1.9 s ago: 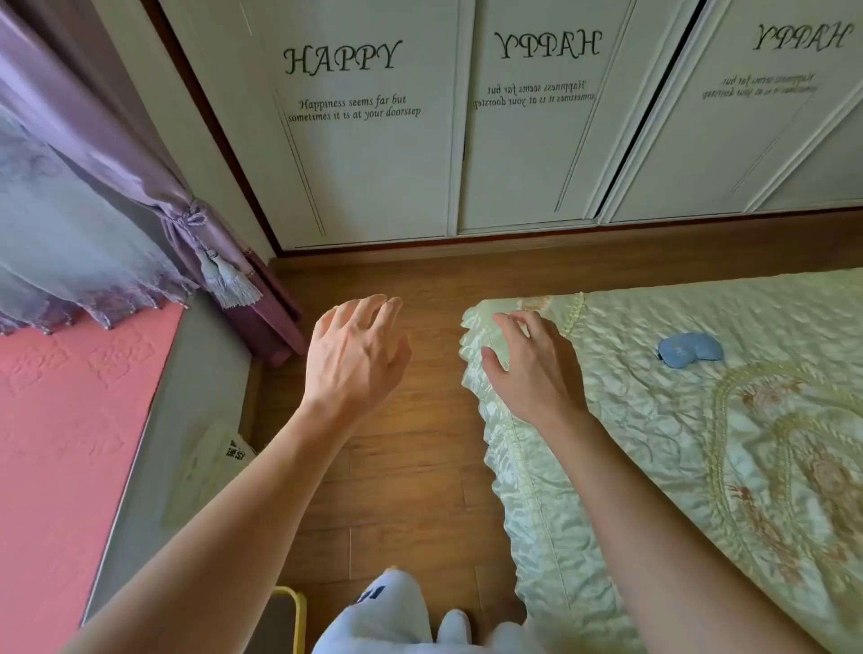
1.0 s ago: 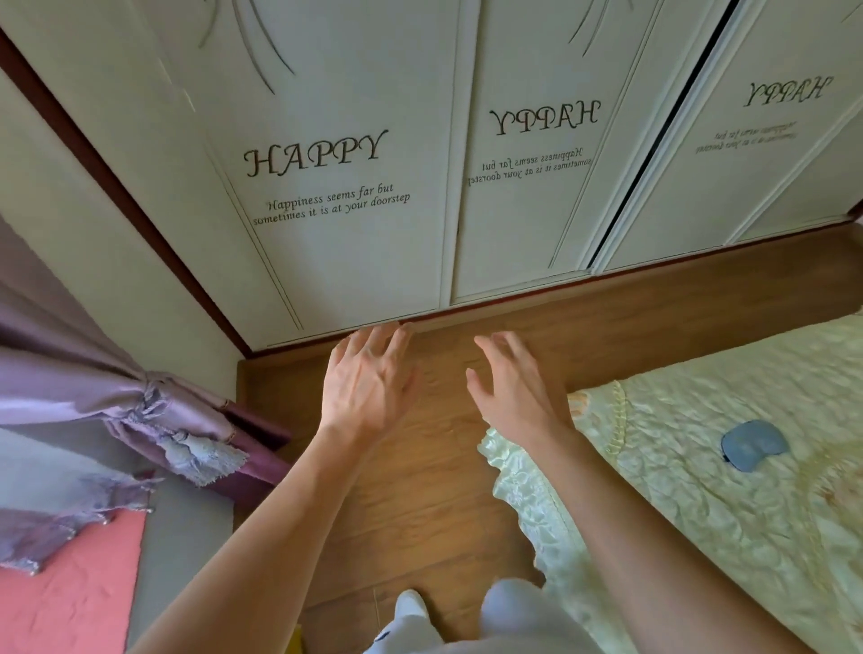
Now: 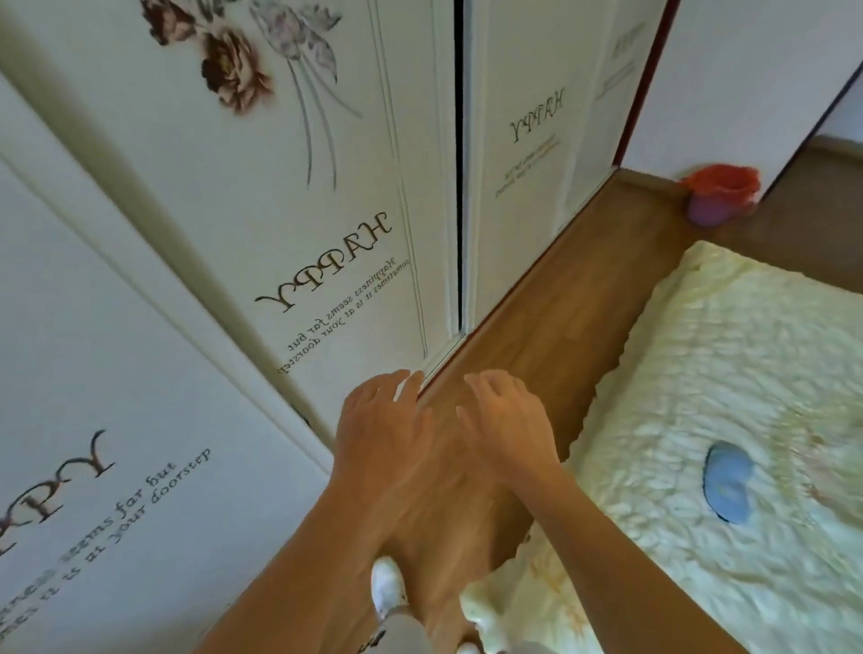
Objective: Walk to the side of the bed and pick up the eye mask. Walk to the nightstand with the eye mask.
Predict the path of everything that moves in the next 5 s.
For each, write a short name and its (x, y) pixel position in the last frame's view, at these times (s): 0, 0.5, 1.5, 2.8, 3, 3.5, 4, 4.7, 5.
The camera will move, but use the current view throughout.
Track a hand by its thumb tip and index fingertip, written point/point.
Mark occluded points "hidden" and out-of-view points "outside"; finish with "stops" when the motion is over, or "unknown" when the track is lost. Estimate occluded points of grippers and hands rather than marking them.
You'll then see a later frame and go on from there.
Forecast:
blue eye mask with black lining: (727, 481) (727, 481) (727, 481) (727, 481) (727, 481) (737, 490) (829, 475) outside outside
left hand: (421, 410)/(414, 382) (475, 268)/(478, 256) (730, 295)/(744, 296) (711, 453)/(743, 471) (705, 462)/(737, 483) (739, 470)/(743, 483) (804, 464)/(823, 467) outside outside
right hand: (456, 409)/(468, 385) (510, 293)/(520, 290) (724, 342)/(749, 352) (709, 498)/(740, 512) (703, 495)/(740, 503) (723, 505)/(736, 507) outside outside outside

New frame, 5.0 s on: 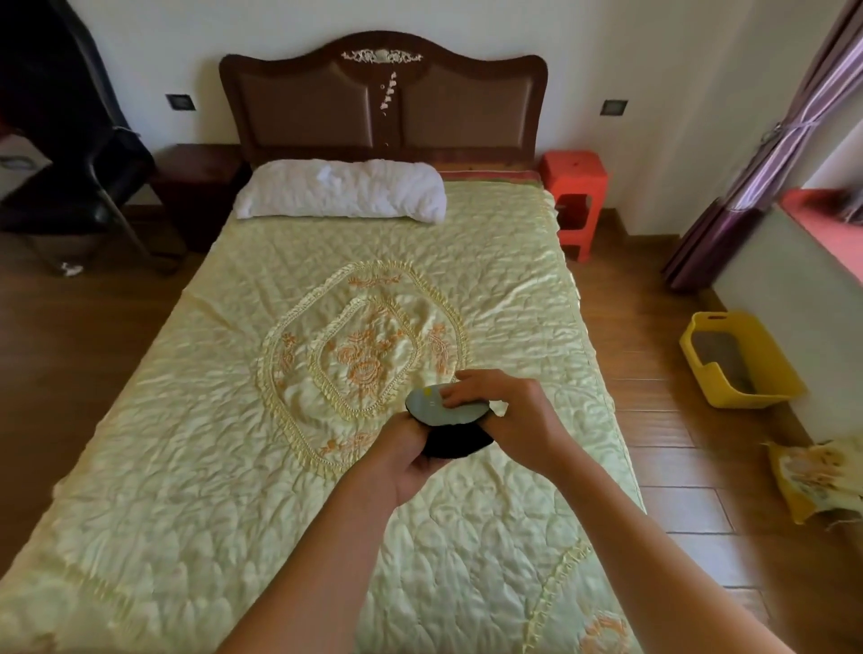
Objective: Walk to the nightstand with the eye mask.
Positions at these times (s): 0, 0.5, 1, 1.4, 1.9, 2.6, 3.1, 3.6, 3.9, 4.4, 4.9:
blue eye mask with black lining: (449, 418) (454, 418) (443, 410) (424, 430) (326, 472) outside outside outside outside outside outside
left hand: (461, 410)/(466, 397) (425, 380)/(467, 402) (454, 406)/(455, 401) (436, 424)/(435, 420) (338, 461)/(335, 455) outside outside outside outside outside outside
right hand: (483, 419)/(449, 403) (502, 411)/(457, 410) (508, 393)/(502, 375) (493, 424)/(485, 416) (395, 446)/(384, 444) outside outside outside outside outside outside

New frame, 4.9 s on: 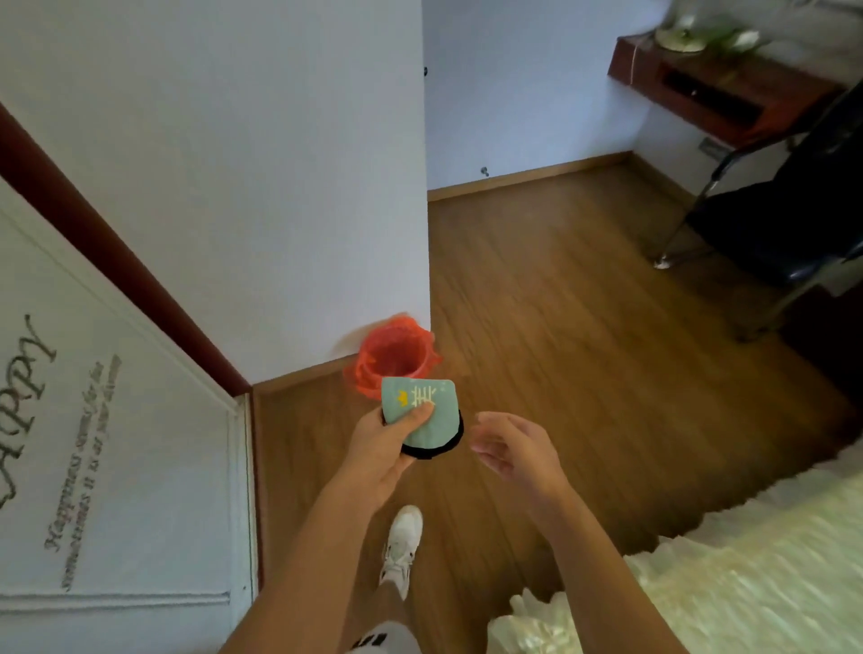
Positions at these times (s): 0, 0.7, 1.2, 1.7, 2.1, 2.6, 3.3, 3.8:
blue eye mask with black lining: (422, 415) (581, 270) (819, 257) outside outside outside outside outside
left hand: (430, 412)/(426, 400) (591, 265)/(587, 268) (835, 255)/(822, 259) outside outside outside outside outside
right hand: (477, 422)/(470, 421) (616, 287)/(610, 291) outside/(845, 285) outside outside outside outside outside

